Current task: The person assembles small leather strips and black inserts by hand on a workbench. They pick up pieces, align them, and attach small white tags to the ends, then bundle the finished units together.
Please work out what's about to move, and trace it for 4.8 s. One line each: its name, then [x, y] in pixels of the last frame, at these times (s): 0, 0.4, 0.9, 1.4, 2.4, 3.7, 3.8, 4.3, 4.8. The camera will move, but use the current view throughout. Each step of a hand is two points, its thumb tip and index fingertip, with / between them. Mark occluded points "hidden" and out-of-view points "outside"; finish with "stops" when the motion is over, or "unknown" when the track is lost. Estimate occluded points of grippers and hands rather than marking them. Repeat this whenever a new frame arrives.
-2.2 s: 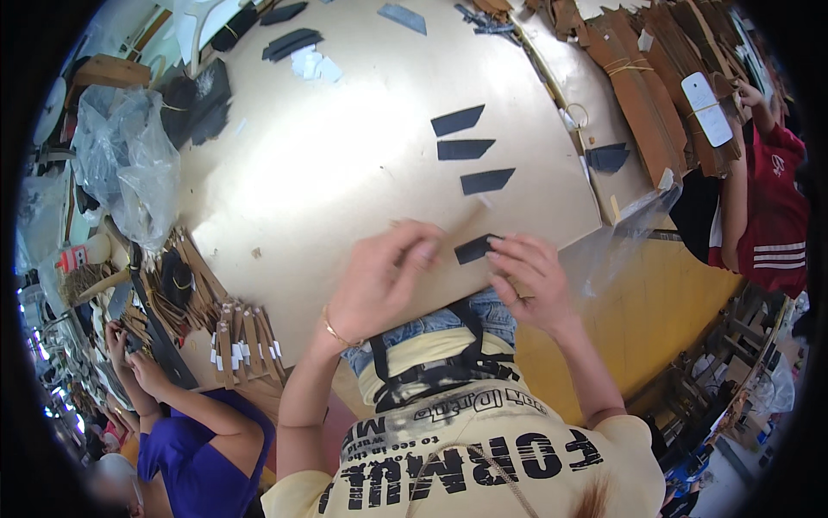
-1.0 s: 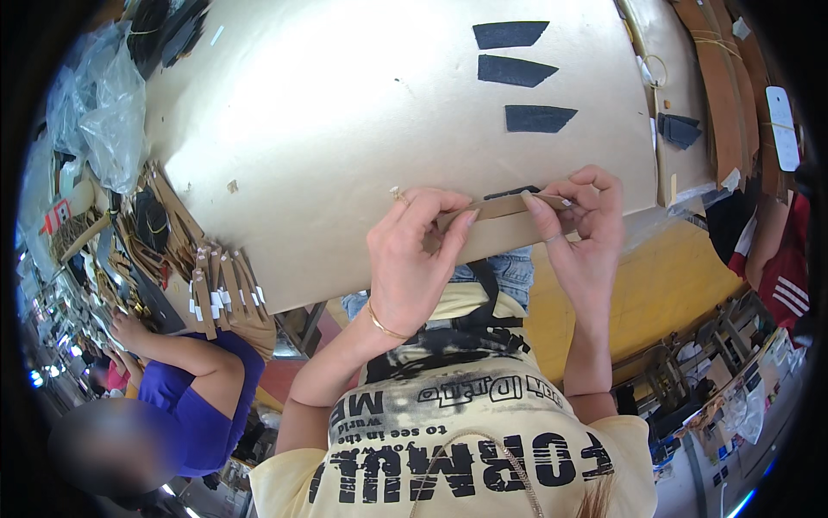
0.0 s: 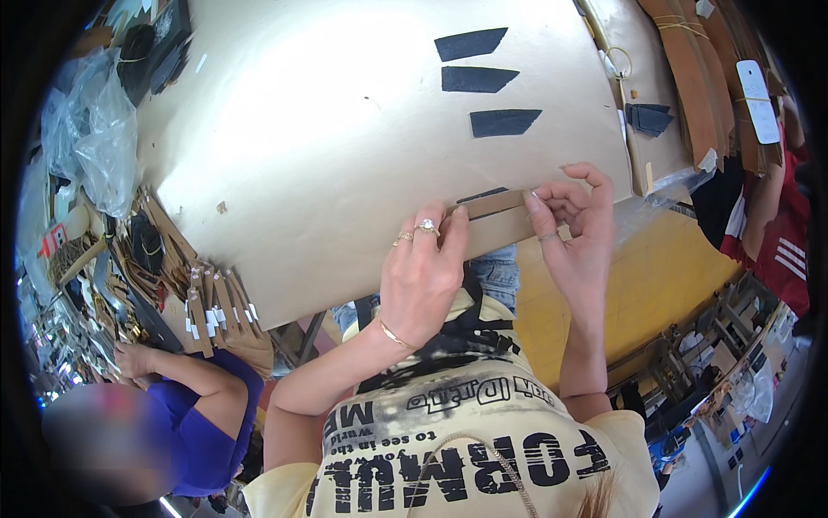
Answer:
brown leather strip: [489, 205] [487, 204] [477, 205] [482, 205] [495, 207] [476, 202] [485, 201] [431, 232] [253, 312]
black angled insert: [486, 201] [486, 201] [485, 196] [502, 199] [488, 205] [493, 192] [502, 190] [441, 227] hidden
small white tag: hidden hidden hidden hidden outside [477, 191] [479, 189] [349, 260] [259, 313]
left hand: [440, 240]/[461, 207] [440, 243]/[458, 207] [445, 226]/[452, 195] [463, 236]/[468, 211] [312, 13]/[312, 9] [453, 243]/[458, 210] [461, 240]/[462, 202] [417, 245]/[406, 237] [263, 317]/[255, 321]
right hand: [533, 199]/[561, 169] [528, 201]/[546, 183] [475, 249]/[466, 205] [493, 210]/[499, 186] [497, 209]/[501, 187] [479, 243]/[478, 214] [499, 225]/[498, 193] [445, 232]/[456, 219] [257, 305]/[252, 293]

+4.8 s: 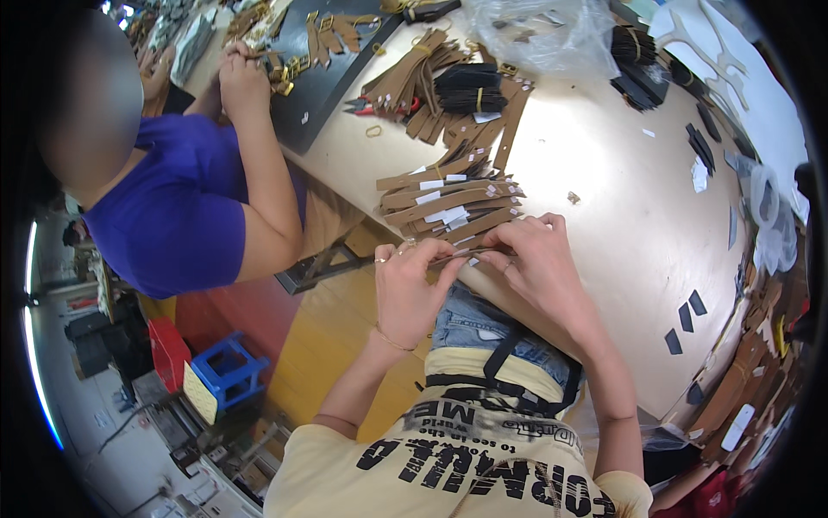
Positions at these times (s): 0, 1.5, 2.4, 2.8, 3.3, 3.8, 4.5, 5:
small white tag: [471, 260] [460, 233] hidden hidden hidden hidden hidden hidden
bunch of brown strips with white tags: [459, 218] [457, 226] [460, 206] [464, 204] [472, 224] [477, 205] [530, 291] [461, 326]
left hand: [463, 264]/[451, 256] [439, 240]/[422, 240] [452, 227]/[438, 203] [453, 226]/[447, 192] [466, 248]/[454, 231] [464, 229]/[460, 201] [528, 276]/[530, 233] [454, 299]/[505, 310]
right hand: [486, 258]/[492, 246] [494, 242]/[497, 228] [483, 221]/[497, 198] [484, 219]/[489, 179] [495, 238]/[492, 211] [494, 222]/[487, 178] [521, 266]/[521, 234] [501, 244]/[507, 211]

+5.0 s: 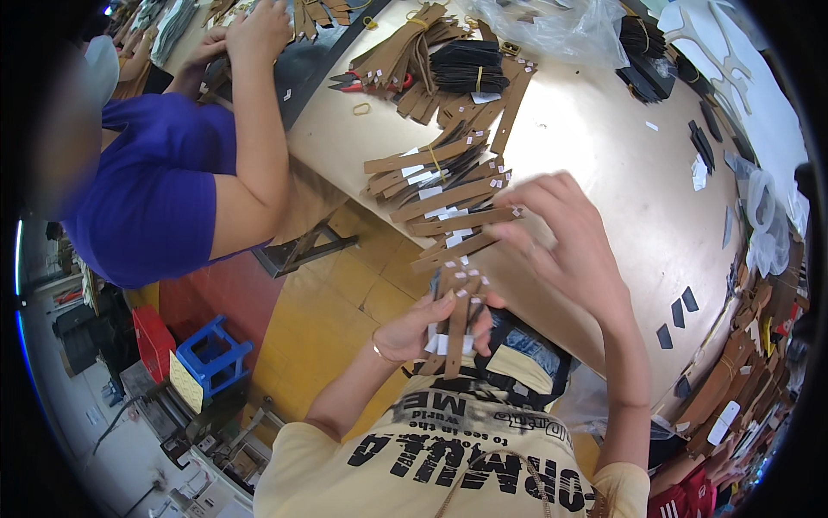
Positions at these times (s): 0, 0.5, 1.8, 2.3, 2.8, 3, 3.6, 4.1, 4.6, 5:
bunch of brown strips with white tags: [455, 321] [446, 317] [511, 329] [495, 339] [540, 281] [547, 277] [538, 267] [552, 250] [584, 275] [502, 304]
left hand: [448, 292]/[500, 302] [451, 289]/[490, 297] [522, 234]/[571, 291] [517, 280]/[542, 294] [548, 263]/[564, 273] [552, 255]/[567, 264] [587, 251]/[590, 260] [608, 261]/[606, 268] [599, 278]/[604, 281] [520, 274]/[542, 267]
right hand: [498, 235]/[505, 199] [479, 199]/[484, 173] [550, 363]/[547, 329] [611, 352]/[634, 284] unknown

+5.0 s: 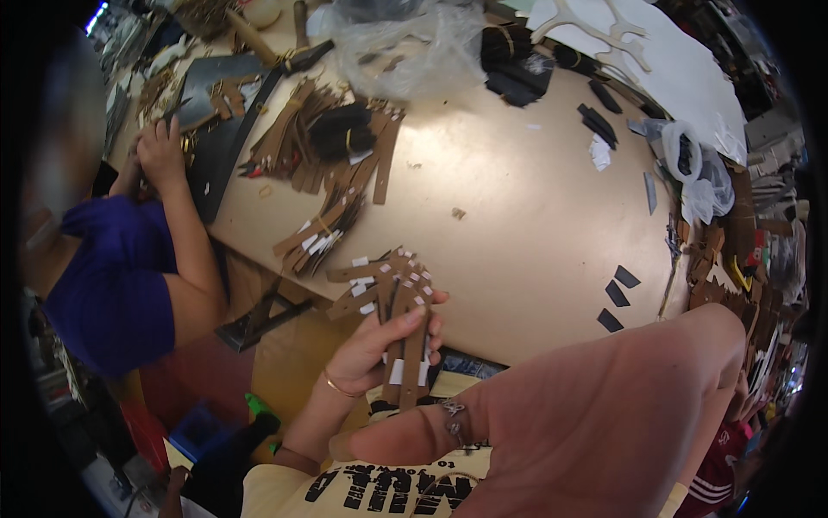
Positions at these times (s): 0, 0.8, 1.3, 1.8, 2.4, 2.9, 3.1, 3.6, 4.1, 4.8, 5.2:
bunch of brown strips with white tags: [408, 337] [285, 320] [254, 324] [267, 323] [282, 306] [424, 325] [466, 348] [516, 310] [469, 263] [439, 196] [483, 228]
left hand: [414, 307]/[442, 294] [263, 293]/[295, 271] [223, 297]/[253, 271] [240, 299]/[268, 274] [259, 278]/[291, 252] [429, 283]/[454, 278] [466, 313]/[500, 313] [517, 314]/[543, 297] [454, 254]/[499, 241] [418, 165]/[465, 163] [478, 229]/[505, 209]
right hand: [429, 372]/[407, 379] [389, 272]/[388, 257] [398, 303]/[399, 292] [401, 288]/[399, 283] [402, 264]/[399, 262] [478, 337]/[465, 336] [499, 345]/[484, 323] [560, 395]/[568, 381] [571, 313]/[586, 297] [650, 339]/[663, 338] [669, 319]/[667, 322]

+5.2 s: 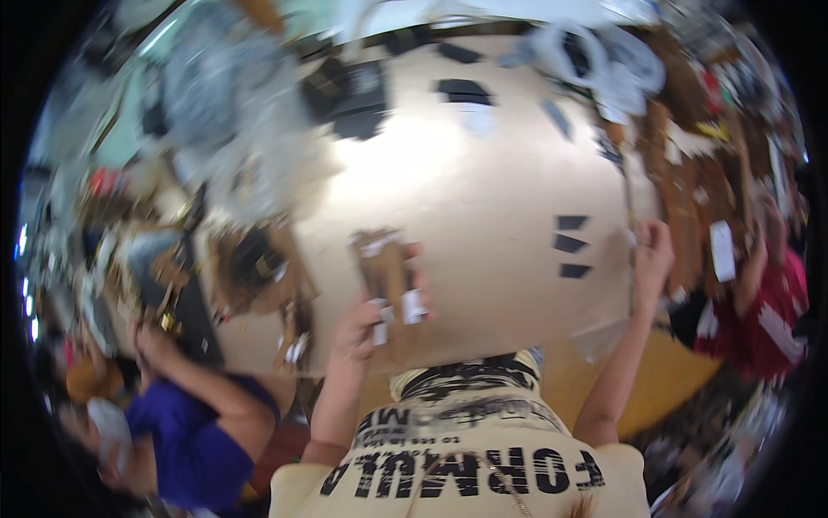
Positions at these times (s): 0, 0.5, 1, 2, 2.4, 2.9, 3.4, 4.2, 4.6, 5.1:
bunch of brown strips with white tags: [391, 287] [397, 312] [447, 326] [423, 255] [485, 222] [424, 227] [433, 238] [518, 289] [384, 243] [409, 250]
yellow rubber band: [640, 233] [449, 239] [435, 287] outside outside [426, 133] [443, 209] [444, 233] [411, 274] [398, 277]
left hand: [376, 307]/[409, 245] [397, 325]/[410, 269] [451, 332]/[446, 271] [438, 278]/[438, 263] [501, 257]/[487, 236] [438, 242]/[434, 230] [437, 282]/[441, 249] [483, 318]/[484, 274] [385, 283]/[378, 247] [415, 290]/[400, 244]
right hand: [645, 225]/[645, 228] [470, 237]/[432, 197] [408, 310]/[403, 285] outside [209, 470]/outside [424, 138]/[375, 116] [455, 283]/[414, 158] [416, 220]/[373, 169] [466, 307]/[471, 283] [399, 242]/[408, 184]

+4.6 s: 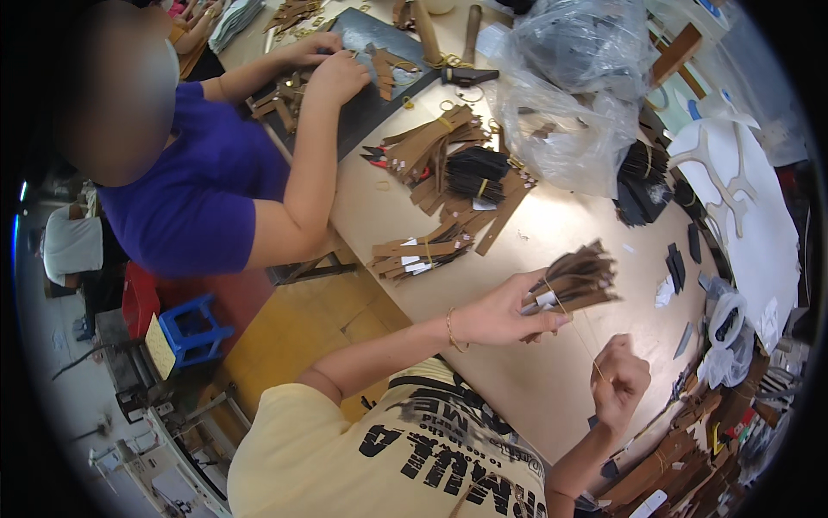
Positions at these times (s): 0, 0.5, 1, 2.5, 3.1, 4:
bunch of brown strips with white tags: [564, 286] [567, 308] [561, 377] [458, 278] stops
yellow rubber band: [576, 332] [553, 317] [565, 375] [526, 341] [526, 341] hidden
left hand: [565, 320]/[570, 289] [570, 344]/[584, 305] [538, 382]/[559, 361] outside outside unknown
right hand: [594, 390]/[595, 377] [594, 308]/[615, 277] [525, 399]/[563, 348] outside outside unknown

